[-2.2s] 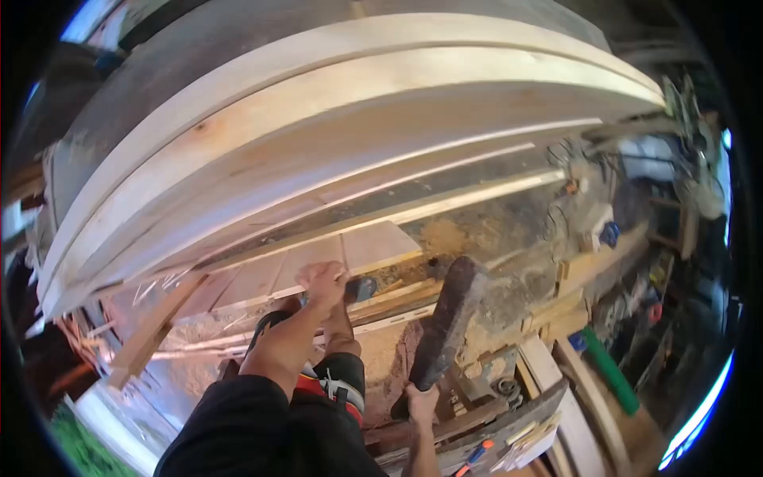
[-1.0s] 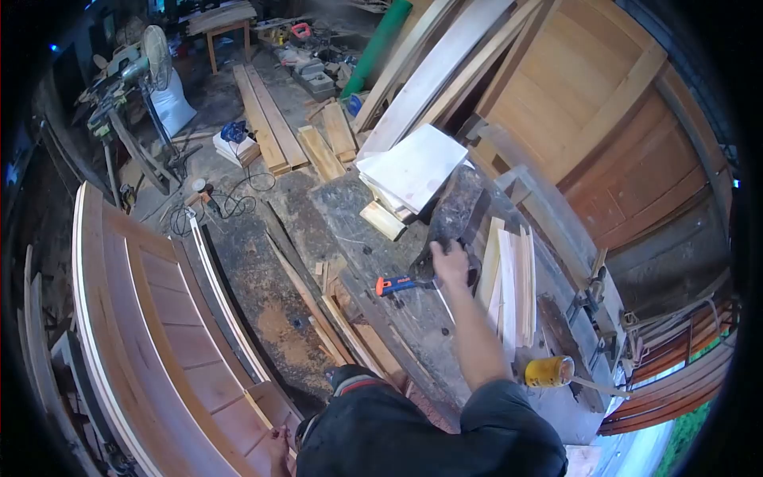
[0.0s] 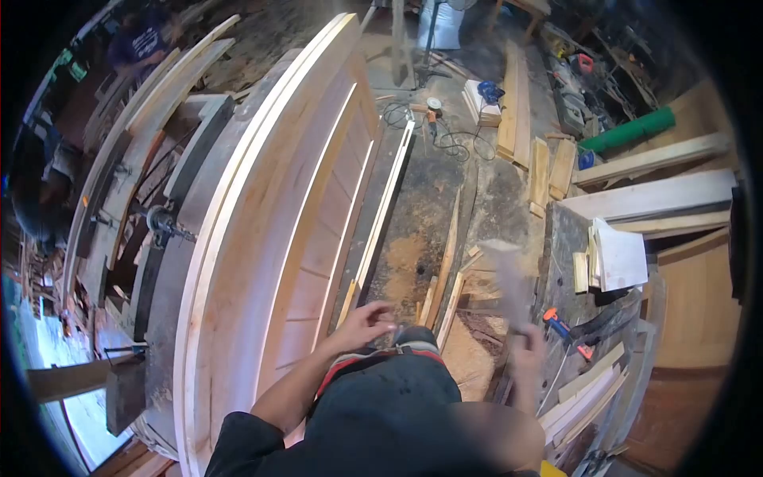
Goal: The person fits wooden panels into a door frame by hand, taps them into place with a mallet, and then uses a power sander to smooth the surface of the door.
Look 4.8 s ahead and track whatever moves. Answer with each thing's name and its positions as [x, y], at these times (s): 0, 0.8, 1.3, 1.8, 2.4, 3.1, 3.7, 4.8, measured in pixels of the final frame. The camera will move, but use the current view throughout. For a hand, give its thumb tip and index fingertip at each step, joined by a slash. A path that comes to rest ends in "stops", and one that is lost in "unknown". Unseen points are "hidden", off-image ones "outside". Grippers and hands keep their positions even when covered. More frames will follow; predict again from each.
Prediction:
narrow pale wooden strip: [510, 286] [368, 249] [354, 263] [349, 265] [322, 256] [336, 259] [341, 257] hidden
left hand: [390, 323]/[392, 316] [377, 263]/[363, 245] [347, 282]/[343, 285] [347, 283]/[341, 283] [342, 264]/[346, 263] [356, 269]/[361, 270] [354, 275]/[357, 272] [340, 326]/[335, 326]
right hand: [520, 337]/[520, 328] [376, 263]/[371, 268] [352, 267]/[353, 269] [345, 270]/[347, 273] [338, 263]/[342, 268] [343, 259]/[347, 260] [340, 257]/[344, 258] [603, 287]/[603, 290]

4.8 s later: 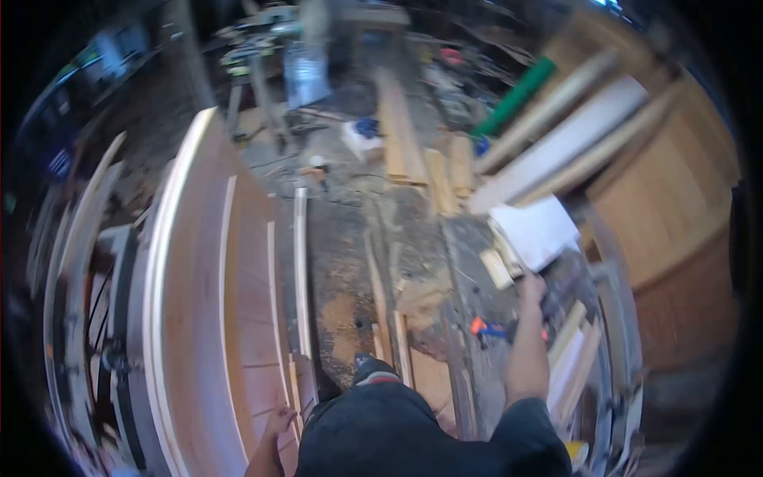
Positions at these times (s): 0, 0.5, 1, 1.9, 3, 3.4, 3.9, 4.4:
wide pale wooden panel: [536, 233] hidden hidden [266, 313] [272, 331] [266, 327] [279, 329] [291, 332]

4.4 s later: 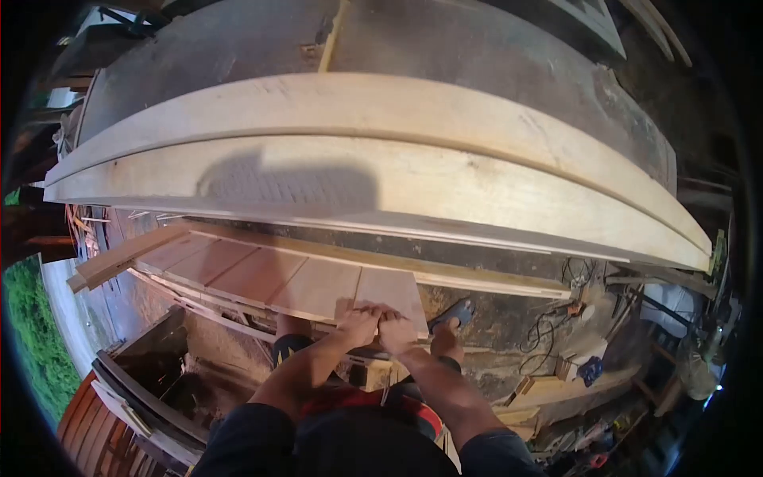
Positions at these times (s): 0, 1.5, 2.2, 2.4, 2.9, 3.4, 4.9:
dark wooden club mallet: hidden outside outside outside hidden outside [415, 337]
left hand: [372, 331]/[376, 314] [217, 439]/[216, 434] outside outside outside outside [373, 314]/[372, 303]
right hand: [382, 334]/[382, 318] [427, 354]/[432, 333] [420, 349]/[427, 331] [412, 342]/[416, 325] [340, 435]/[336, 421] outside/[409, 475] [428, 388]/[447, 362]

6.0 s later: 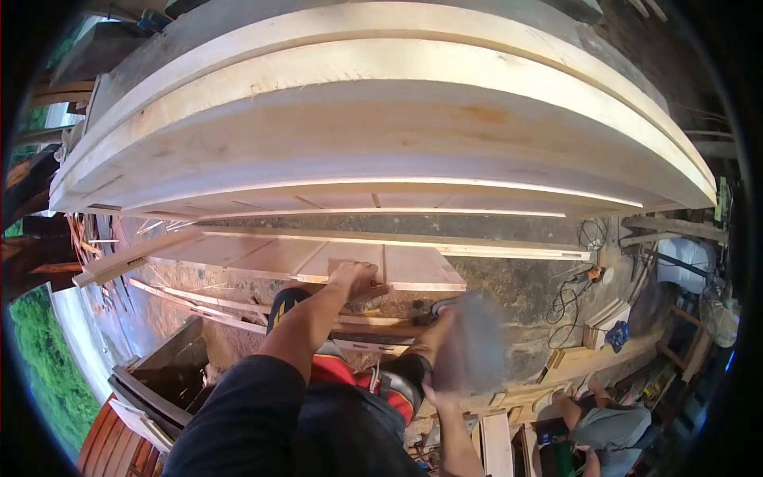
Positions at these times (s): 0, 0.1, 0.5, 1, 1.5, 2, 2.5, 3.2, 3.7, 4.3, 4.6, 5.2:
dark wooden club mallet: [469, 352] [429, 296] [470, 354] [480, 376] [530, 323] [503, 319] [471, 311] [453, 309] [460, 306] [467, 276] [491, 304] [403, 331]
left hand: [392, 290]/[370, 277] [392, 293]/[371, 278] [391, 290]/[370, 273] [389, 290]/[367, 277] [390, 288]/[368, 270] [389, 284]/[366, 266] [389, 283]/[368, 265] [386, 285]/[370, 269] [389, 285]/[368, 268] [391, 283]/[370, 267] [389, 282]/[368, 267] [329, 290]/[328, 271]
right hand: [427, 369]/[436, 356] [424, 357]/[436, 345] [425, 371]/[440, 355] [420, 372]/[438, 349] [501, 362]/[509, 355] [491, 361]/[499, 349] [452, 365]/[469, 351] [425, 369]/[440, 350] [449, 366]/[462, 352] [460, 317]/[464, 319] [475, 358]/[485, 351] [415, 371]/[431, 344]

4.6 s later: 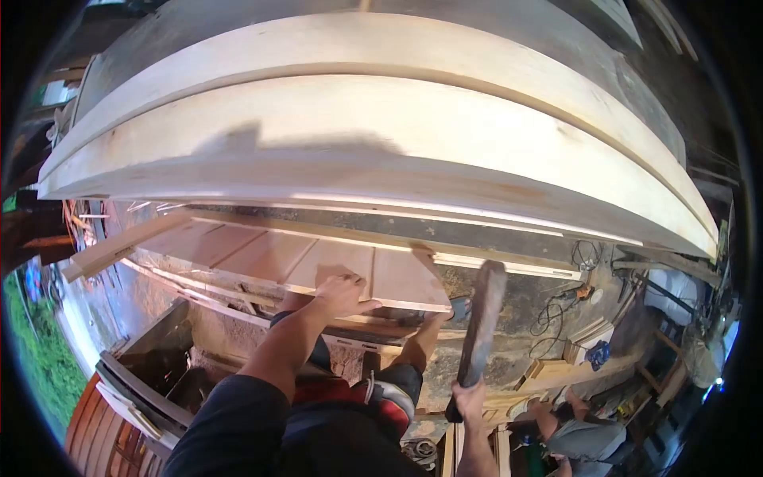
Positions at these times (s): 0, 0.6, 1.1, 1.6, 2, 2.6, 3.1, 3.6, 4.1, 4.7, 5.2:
dark wooden club mallet: [478, 336] [387, 362] [453, 400] [413, 463] outside outside outside outside outside hidden hidden
narrow yellowish wooden strip: hidden hidden hidden outside outside outside outside hidden [545, 476] [523, 369] [594, 422]
left hand: [379, 305]/[359, 284] [317, 303]/[317, 283] [307, 340]/[308, 330] outside/[426, 442] outside outside outside unknown
right hand: [455, 381]/[466, 374] [396, 390]/[415, 367] [441, 433]/[466, 413] [484, 474]/[481, 457] outside [413, 390]/[416, 365] [412, 386]/[416, 366] [386, 471]/[379, 452] [574, 423]/[560, 417] [514, 389]/[506, 380] [586, 376]/[590, 351]

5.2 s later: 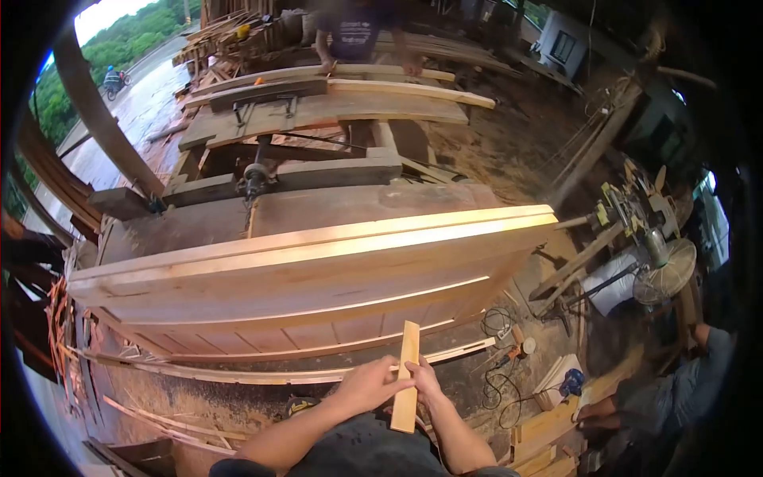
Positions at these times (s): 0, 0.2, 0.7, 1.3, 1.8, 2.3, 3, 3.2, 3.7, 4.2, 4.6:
narrow yellowish wooden strip: [407, 377] [407, 364] [402, 357] [378, 380] [356, 386] [355, 387] [348, 378] [343, 379] [345, 383] [345, 385] [348, 367]
left hand: [404, 383]/[397, 368] [403, 386]/[400, 369] [387, 381]/[379, 398] [345, 387]/[346, 394] [329, 374]/[320, 364] [331, 374]/[326, 370] [366, 365]/[363, 361] [357, 368]/[356, 364] [360, 376]/[361, 371] [359, 378]/[358, 373] [357, 371]/[354, 365]
right hand: [405, 364]/[406, 353] [408, 353]/[413, 342] [405, 345]/[416, 333] [373, 368]/[375, 363] [346, 374]/[345, 373] [343, 373]/[343, 373] [350, 378]/[348, 380] [346, 379]/[348, 382] [345, 388]/[349, 390] [343, 382]/[347, 386] [350, 369]/[355, 374]

